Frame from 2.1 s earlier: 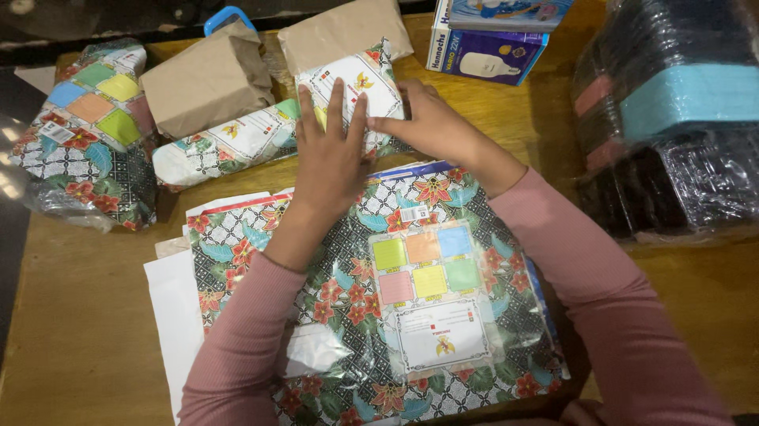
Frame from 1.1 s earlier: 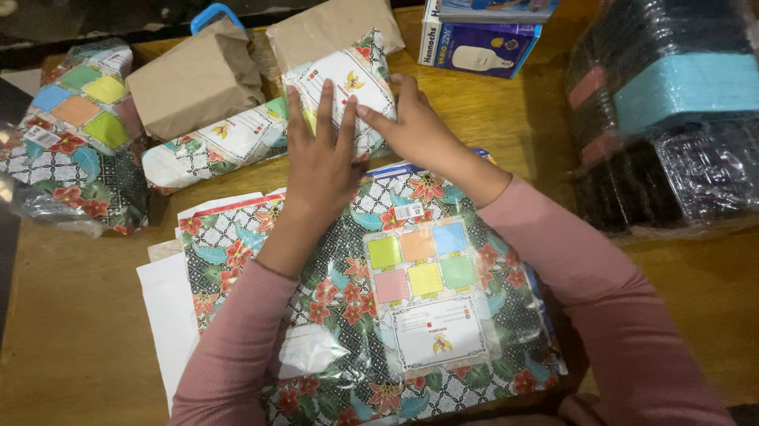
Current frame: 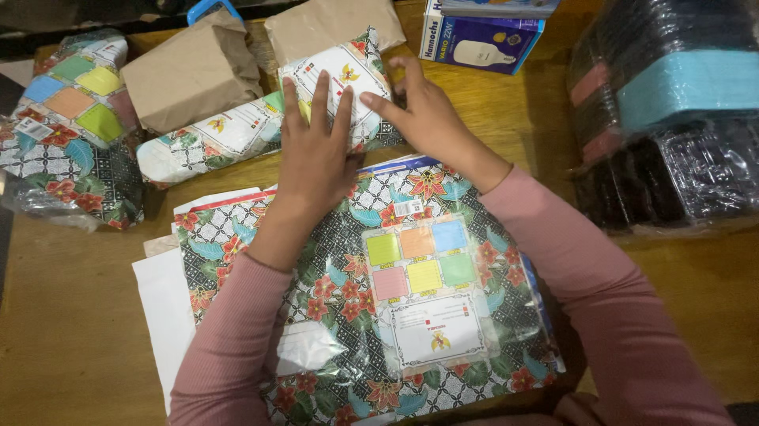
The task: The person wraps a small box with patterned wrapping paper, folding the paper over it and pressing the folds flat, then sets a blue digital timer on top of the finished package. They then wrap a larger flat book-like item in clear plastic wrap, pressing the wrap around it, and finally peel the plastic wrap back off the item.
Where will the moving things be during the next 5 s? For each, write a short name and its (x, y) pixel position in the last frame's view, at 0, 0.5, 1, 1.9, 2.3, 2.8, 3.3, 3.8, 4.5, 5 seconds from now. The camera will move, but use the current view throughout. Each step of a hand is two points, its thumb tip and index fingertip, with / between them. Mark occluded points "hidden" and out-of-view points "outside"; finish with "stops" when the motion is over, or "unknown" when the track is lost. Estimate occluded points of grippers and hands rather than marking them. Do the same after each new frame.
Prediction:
left hand: (354, 159)/(348, 90) (371, 164)/(343, 83) (373, 107)/(341, 63) (366, 107)/(374, 70) (364, 105)/(375, 70) (368, 106)/(380, 72) (394, 133)/(389, 80) (379, 147)/(378, 66) (383, 150)/(377, 69) (382, 154)/(377, 72)
right hand: (362, 100)/(394, 59) (375, 88)/(399, 68) (385, 98)/(393, 69) (376, 100)/(401, 113) (393, 83)/(388, 90) (401, 90)/(403, 77) (400, 95)/(406, 63) (366, 140)/(397, 82) (362, 137)/(396, 86) (358, 120)/(382, 80)

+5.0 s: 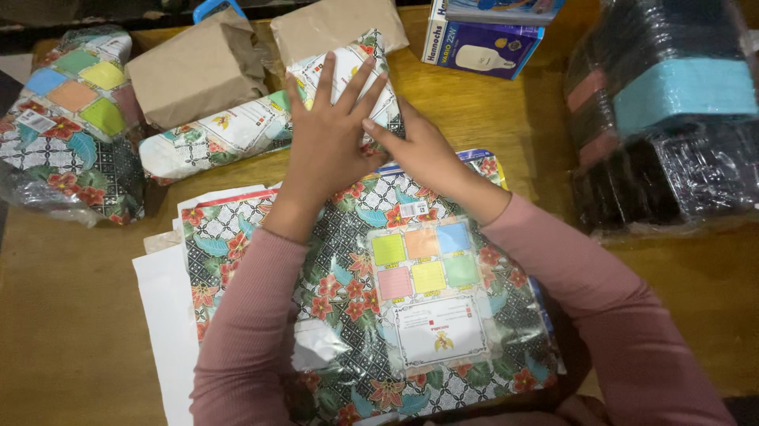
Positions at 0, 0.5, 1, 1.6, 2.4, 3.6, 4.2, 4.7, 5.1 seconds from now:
left hand: (386, 157)/(383, 75) (388, 162)/(386, 77) (387, 163)/(388, 78) (390, 162)/(388, 79) (395, 166)/(387, 80) (391, 88)/(377, 49) (397, 87)/(382, 49) (406, 111)/(383, 60) (406, 108)/(385, 60)
right hand: (364, 122)/(387, 83) (380, 108)/(401, 92) (381, 119)/(400, 89) (377, 117)/(404, 102) (389, 105)/(408, 81) (385, 113)/(395, 103) (406, 102)/(408, 80) (410, 101)/(420, 67) (388, 162)/(414, 95)

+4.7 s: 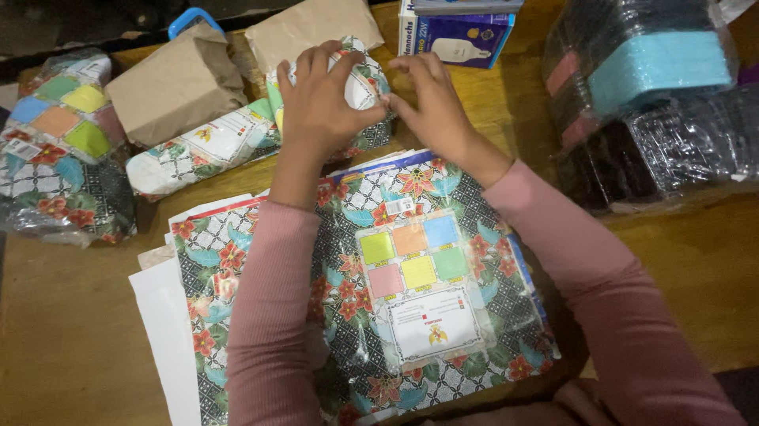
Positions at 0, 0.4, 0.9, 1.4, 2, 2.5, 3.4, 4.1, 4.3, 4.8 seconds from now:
left hand: (386, 109)/(359, 60) (386, 106)/(362, 59) (375, 88)/(356, 51) (376, 100)/(357, 61) (381, 109)/(365, 70) (380, 110)/(364, 70) (375, 104)/(357, 60) (374, 91)/(353, 58) (344, 76)/(335, 50) (350, 87)/(343, 50)
right hand: (390, 98)/(396, 64) (373, 161)/(392, 92) (351, 161)/(389, 95) (348, 154)/(373, 105) (357, 156)/(365, 108) (371, 142)/(360, 99) (367, 142)/(379, 103) (394, 136)/(404, 108) (401, 121)/(411, 76) (358, 109)/(358, 60)

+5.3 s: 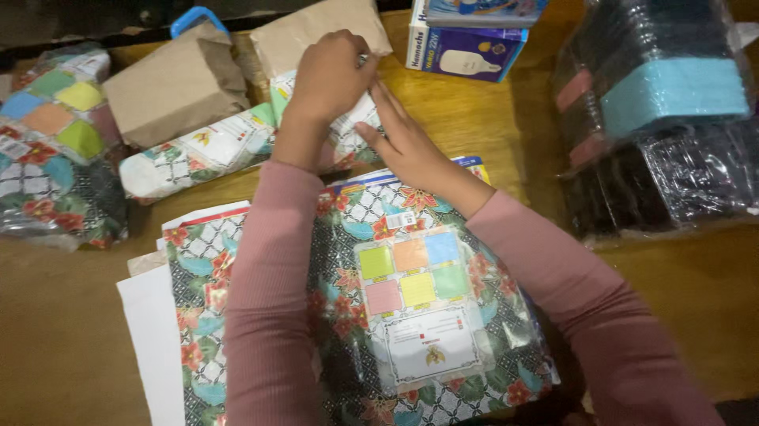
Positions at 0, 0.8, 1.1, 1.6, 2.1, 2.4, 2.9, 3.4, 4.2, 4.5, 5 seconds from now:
small box wrapped in floral patterned paper: (327, 109) (325, 113) (322, 114) (324, 115) (324, 116) (327, 115) (325, 114) (326, 116) (334, 111) (339, 114) (342, 116)
left hand: (377, 55)/(364, 55) (360, 42)/(338, 68) (361, 41)/(343, 66) (365, 46)/(354, 71) (366, 43)/(346, 36) (354, 39)/(331, 55) (354, 40)/(335, 67) (361, 31)/(341, 52) (406, 130)/(384, 117) (404, 143)/(388, 81) (384, 178)/(361, 76)
right hand: (361, 128)/(374, 78) (357, 129)/(368, 73) (356, 129)/(366, 72) (358, 130)/(367, 76) (357, 129)/(370, 73) (357, 133)/(365, 75) (357, 133)/(367, 73) (358, 135)/(369, 71) (434, 73)/(435, 63) (426, 76)/(426, 66) (409, 99)/(406, 84)

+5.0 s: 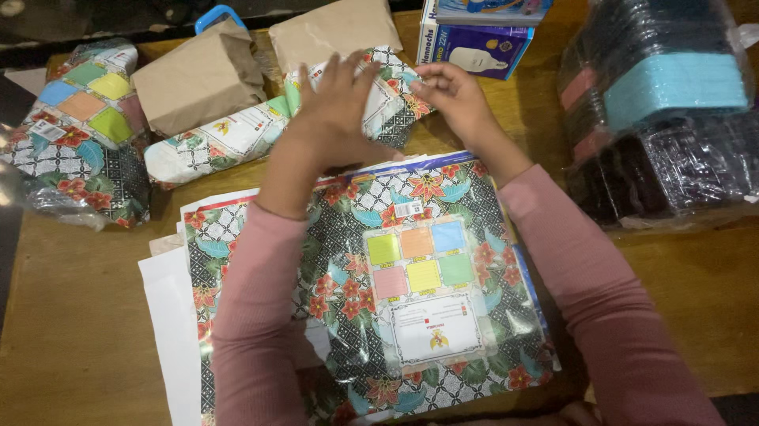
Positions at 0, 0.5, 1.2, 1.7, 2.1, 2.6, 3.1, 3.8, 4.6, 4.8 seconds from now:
left hand: (390, 164)/(370, 63) (399, 152)/(388, 68) (409, 135)/(395, 69) (404, 133)/(394, 72) (404, 132)/(396, 78) (402, 131)/(394, 80) (402, 118)/(379, 52) (342, 127)/(291, 79) (343, 132)/(299, 97) (344, 136)/(299, 99)
right hand: (416, 88)/(414, 74) (423, 129)/(409, 81) (408, 112)/(407, 85) (408, 114)/(412, 69) (421, 111)/(406, 91) (409, 119)/(401, 106) (410, 130)/(400, 115) (407, 129)/(392, 108) (376, 140)/(394, 132) (376, 101)/(398, 132)

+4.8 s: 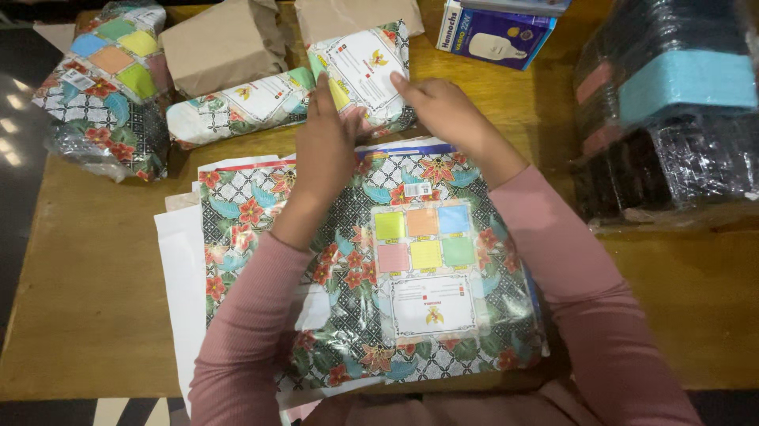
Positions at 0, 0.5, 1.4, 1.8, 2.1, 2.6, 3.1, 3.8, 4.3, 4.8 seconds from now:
left hand: (359, 113)/(318, 73) (363, 119)/(318, 79) (361, 124)/(319, 83) (358, 112)/(316, 72) (358, 111)/(318, 73) (358, 109)/(324, 73) (396, 82)/(381, 50) (453, 137)/(451, 96) (467, 189)/(473, 153) (473, 185)/(478, 150)
right hand: (393, 81)/(411, 115) (389, 109)/(416, 111) (393, 106)/(412, 101) (392, 97)/(418, 78) (389, 93)/(416, 73) (390, 93)/(419, 84) (427, 51)/(432, 40) (458, 33)/outside (487, 15)/outside (487, 28)/outside

